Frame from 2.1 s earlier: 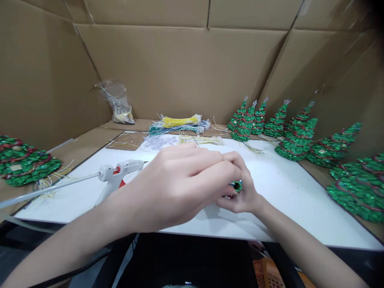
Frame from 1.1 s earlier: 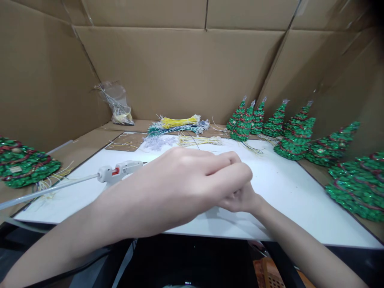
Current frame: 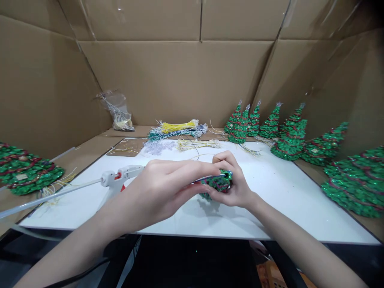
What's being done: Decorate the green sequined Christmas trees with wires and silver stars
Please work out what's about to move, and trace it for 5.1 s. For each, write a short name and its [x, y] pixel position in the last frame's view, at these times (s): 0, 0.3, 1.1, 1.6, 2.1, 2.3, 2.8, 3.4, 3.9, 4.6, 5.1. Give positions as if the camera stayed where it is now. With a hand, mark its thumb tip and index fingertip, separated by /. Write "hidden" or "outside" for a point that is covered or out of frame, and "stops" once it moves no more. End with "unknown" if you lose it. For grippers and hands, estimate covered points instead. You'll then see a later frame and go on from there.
silver star on a wire: hidden hidden [184, 211] hidden hidden hidden hidden hidden hidden hidden [204, 178]
left hand: [204, 186]/[218, 176] [205, 173]/[213, 173] [209, 171]/[221, 163] [220, 163]/[230, 176] [209, 164]/[215, 172] [219, 162]/[226, 177] [209, 168]/[217, 170] [213, 168]/[226, 172] [217, 162]/[223, 177] [215, 160]/[221, 174] [199, 164]/[220, 162]
right hand: [207, 187]/[210, 176] [207, 183]/[209, 171] [208, 181]/[211, 170] [209, 181]/[217, 173] [207, 182]/[212, 171] [208, 183]/[213, 173] [208, 182]/[212, 171] stops

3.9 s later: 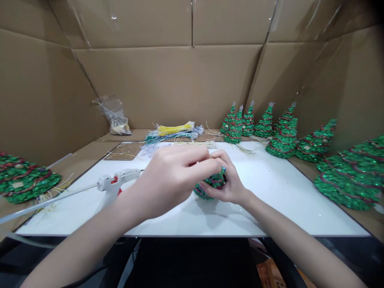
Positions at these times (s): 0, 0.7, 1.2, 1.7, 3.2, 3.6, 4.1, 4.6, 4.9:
green sequined Christmas tree: [210, 183] [209, 183] [212, 182] [211, 180] [209, 179] [211, 176] [214, 176] stops
silver star on a wire: hidden hidden [195, 178] [195, 177] [217, 156] [216, 146] [219, 140] stops
left hand: [205, 162]/[213, 177] [204, 161]/[211, 174] [191, 165]/[210, 163] [175, 161]/[186, 161] [217, 152]/[225, 160] [218, 141]/[224, 148] [221, 135]/[226, 136] [220, 141]/[223, 125] [214, 141]/[218, 131]
right hand: [202, 183]/[205, 171] [202, 182]/[205, 172] [202, 182]/[204, 171] [202, 182]/[204, 170] [200, 175]/[203, 163] [202, 167]/[207, 159] [204, 161]/[210, 155] [213, 163]/[207, 157] [212, 164]/[209, 157]

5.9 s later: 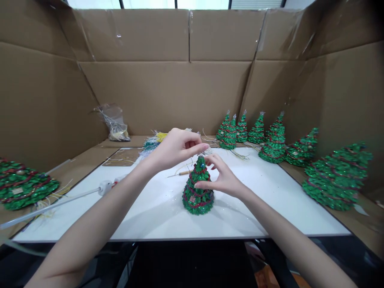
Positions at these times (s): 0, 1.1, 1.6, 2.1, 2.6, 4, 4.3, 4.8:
green sequined Christmas tree: [198, 189] [188, 188] stops
silver star on a wire: [203, 150] [189, 151] [190, 152] [191, 152] [189, 151] [185, 139] [185, 139] [187, 141]
white hot glue gun: [110, 186] [110, 186] [110, 186] [110, 186] [110, 186] [128, 166] [142, 165] [144, 172]
left hand: [210, 147]/[197, 156] [193, 147]/[188, 156] [194, 148]/[188, 157] [194, 148]/[189, 157] [151, 183]/[165, 170] [132, 174]/[144, 177] [137, 176]/[154, 171] [135, 183]/[147, 181]
right hand: [195, 187]/[199, 167] [175, 183]/[192, 171] [176, 182]/[187, 167] [176, 182]/[185, 164] [186, 160]/[186, 150] [185, 137]/[181, 141] [185, 135]/[181, 141] [186, 140]/[183, 142]

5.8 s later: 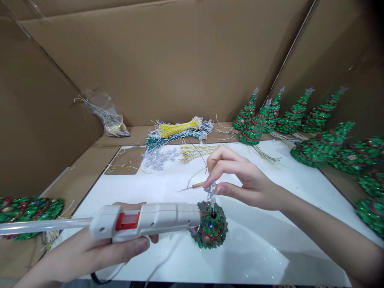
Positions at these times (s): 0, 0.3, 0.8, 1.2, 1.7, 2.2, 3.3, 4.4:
silver star on a wire: [211, 190] [211, 191] [211, 191] [210, 192] [211, 191] [211, 192] [214, 193] [217, 197]
left hand: [139, 246]/[154, 237] [145, 244]/[154, 241] [145, 243]/[151, 243] [144, 243]/[149, 245] [143, 247]/[151, 246] [141, 245]/[150, 243] stops
right hand: [212, 193]/[206, 190] [212, 193]/[206, 191] [212, 195]/[206, 192] [211, 195]/[206, 193] [212, 195]/[206, 192] [213, 194]/[206, 192] [215, 196]/[209, 192] [219, 201]/[212, 197]

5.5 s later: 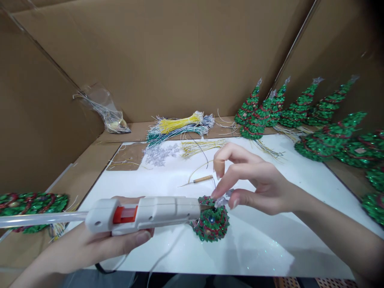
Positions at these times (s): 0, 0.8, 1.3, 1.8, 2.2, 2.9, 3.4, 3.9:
silver star on a wire: [223, 199] [223, 199] [223, 198] [222, 198] [222, 200] [222, 199] [220, 196] [217, 194]
right hand: [228, 210]/[216, 201] [229, 207]/[217, 199] [228, 206]/[216, 197] [227, 206]/[215, 198] [227, 209]/[216, 199] [229, 208]/[217, 199] [227, 204]/[216, 196] [223, 203]/[213, 194]

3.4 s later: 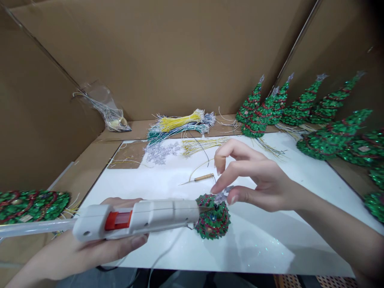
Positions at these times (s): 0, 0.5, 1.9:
right hand: [228, 205]/[216, 196] [224, 204]/[213, 195] [220, 202]/[211, 193]

